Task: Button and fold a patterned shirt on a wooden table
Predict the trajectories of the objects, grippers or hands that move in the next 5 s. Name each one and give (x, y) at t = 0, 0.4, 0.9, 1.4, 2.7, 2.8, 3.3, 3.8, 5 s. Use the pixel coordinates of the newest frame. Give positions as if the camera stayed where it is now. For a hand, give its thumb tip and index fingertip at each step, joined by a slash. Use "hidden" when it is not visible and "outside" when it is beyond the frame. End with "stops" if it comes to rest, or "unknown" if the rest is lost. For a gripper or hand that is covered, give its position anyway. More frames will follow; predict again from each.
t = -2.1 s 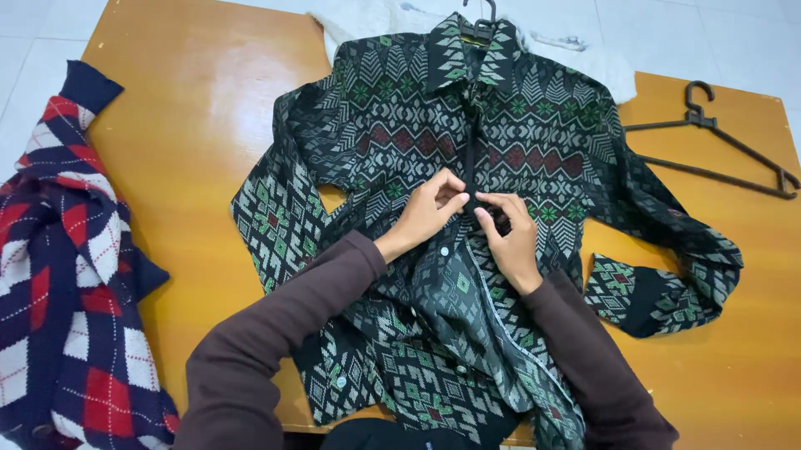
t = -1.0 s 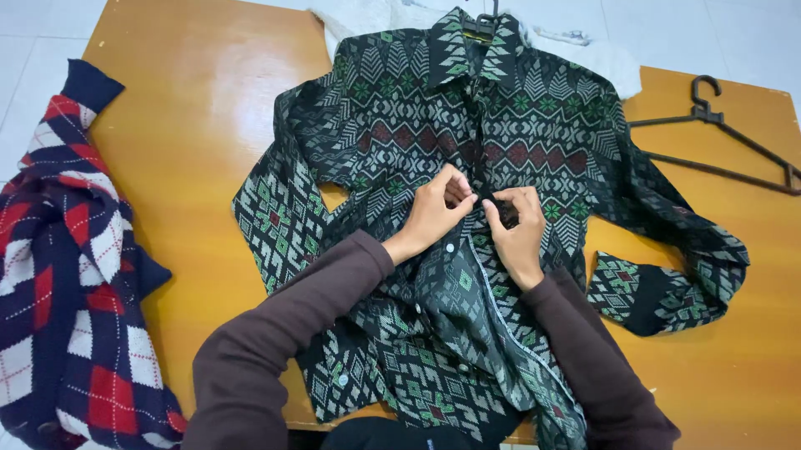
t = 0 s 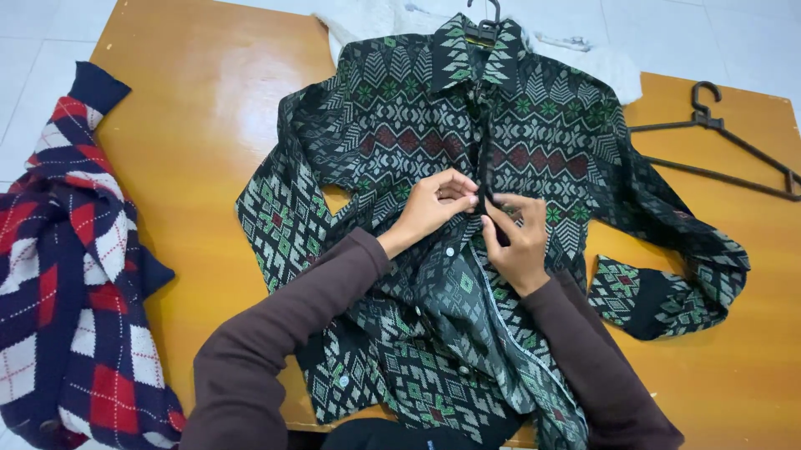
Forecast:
left hand: (473, 201)/(474, 191) (474, 193)/(469, 191) (467, 188)/(468, 185) (466, 186)/(463, 182) (465, 182)/(457, 179) (465, 182)/(459, 179) (465, 185)/(458, 175) (466, 188)/(465, 178) (450, 265)/(462, 196)
right hand: (486, 219)/(487, 206) (470, 226)/(474, 205) (476, 224)/(474, 194) (480, 223)/(470, 199) (477, 225)/(476, 195) (478, 226)/(478, 192) (473, 228)/(474, 190) (478, 224)/(476, 192) (488, 257)/(494, 239)

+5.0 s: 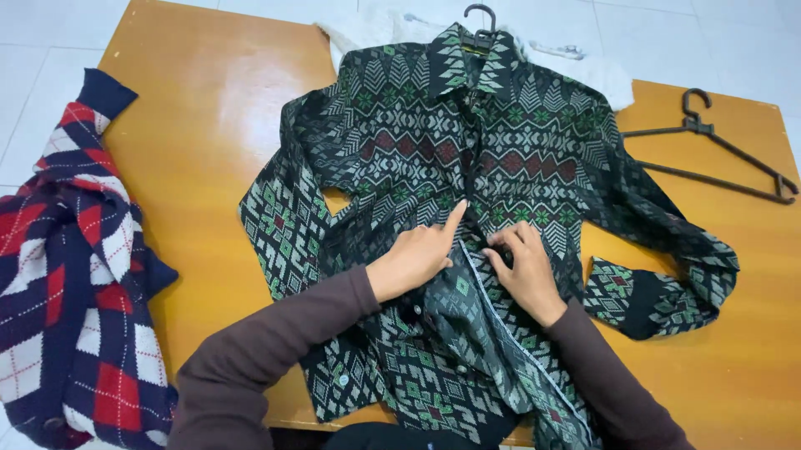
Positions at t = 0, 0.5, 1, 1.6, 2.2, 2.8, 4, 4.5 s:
left hand: (448, 264)/(459, 198) (454, 257)/(471, 219) (482, 271)/(483, 264) (488, 268)/(484, 258) (486, 264)/(478, 253) (488, 266)/(498, 245) (483, 262)/(487, 251) (472, 253)/(476, 248)
right hand: (484, 256)/(489, 239) (485, 265)/(497, 255) (489, 276)/(497, 266) (494, 265)/(499, 255) (495, 264)/(502, 256) (496, 268)/(501, 258) (492, 270)/(495, 252) (490, 275)/(490, 253)

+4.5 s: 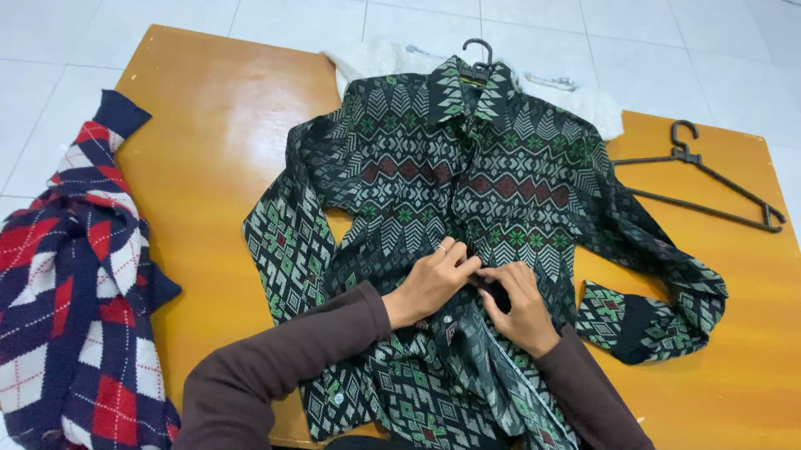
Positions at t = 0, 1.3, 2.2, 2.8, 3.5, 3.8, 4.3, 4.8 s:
left hand: (465, 272)/(469, 267) (476, 284)/(472, 272) (470, 285)/(473, 274) (468, 279)/(470, 268) (470, 293)/(480, 277) (474, 282)/(482, 262) (449, 324)/(447, 318) (439, 223)/(435, 206)
right hand: (483, 292)/(483, 272) (490, 290)/(490, 277) (486, 291)/(484, 278) (486, 290)/(486, 276) (489, 290)/(489, 275) (493, 292)/(498, 276) (506, 340)/(510, 320) (562, 271)/(562, 259)

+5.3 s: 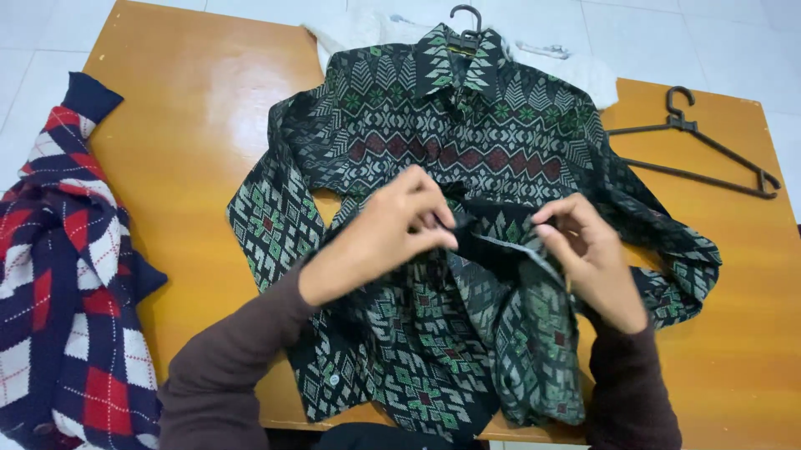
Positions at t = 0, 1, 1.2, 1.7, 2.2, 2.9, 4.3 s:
left hand: (454, 242)/(445, 225) (468, 266)/(475, 260) (476, 265)/(481, 253) (482, 266)/(483, 255) (480, 264)/(496, 250) (477, 261)/(502, 236) (462, 213)/(463, 205)
right hand: (542, 230)/(539, 223) (492, 265)/(500, 248) (489, 269)/(497, 248) (496, 272)/(502, 248) (493, 270)/(501, 253) (503, 262)/(510, 249) (487, 250)/(501, 230)

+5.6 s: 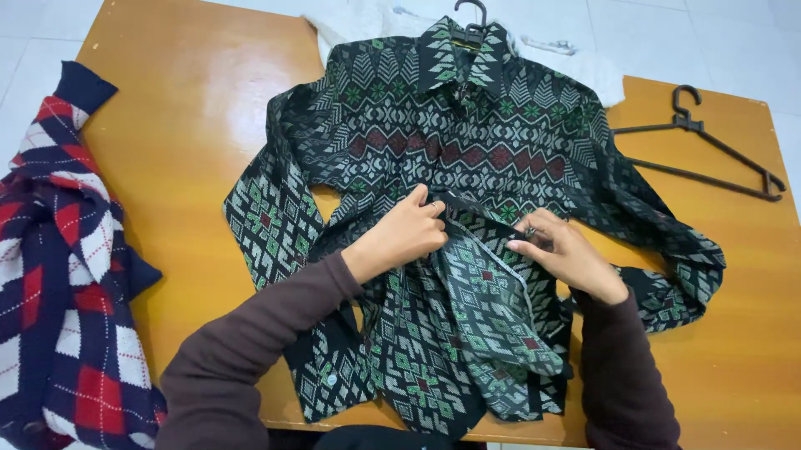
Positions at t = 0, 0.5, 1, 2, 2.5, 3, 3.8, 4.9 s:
left hand: (429, 243)/(424, 241) (483, 260)/(479, 249) (485, 261)/(498, 250) (476, 266)/(479, 262) (475, 263)/(483, 251) (477, 252)/(487, 238) (470, 247)/(475, 239) (437, 241)/(459, 241)
right hand: (512, 248)/(519, 238) (500, 252)/(504, 239) (506, 255)/(506, 242) (501, 259)/(502, 245) (491, 269)/(494, 249) (495, 263)/(498, 246) (491, 259)/(487, 235) (512, 226)/(522, 216)

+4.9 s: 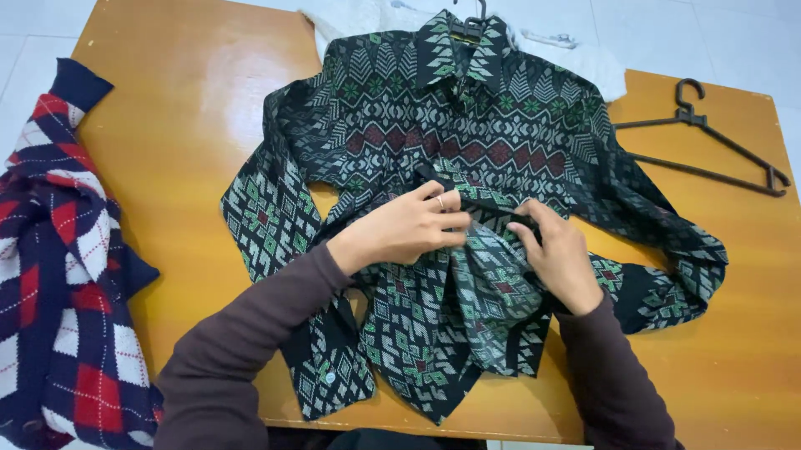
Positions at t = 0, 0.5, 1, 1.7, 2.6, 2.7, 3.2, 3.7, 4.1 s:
green and black patterned shirt with hanger: (453, 210) (455, 206) (455, 214) (459, 227) (451, 222) (446, 219) (453, 207) (461, 193) (468, 181)
left hand: (435, 239)/(457, 239) (442, 209)/(406, 196) (452, 323)/(460, 307) (414, 53)/(412, 31) (440, 100)/(447, 63) (507, 92)/(518, 51) unknown
right hand: (510, 224)/(520, 214) (517, 219)/(522, 216) (494, 301)/(488, 280) (556, 139)/(563, 117) (627, 159)/(623, 133) (666, 174)/(660, 151) unknown

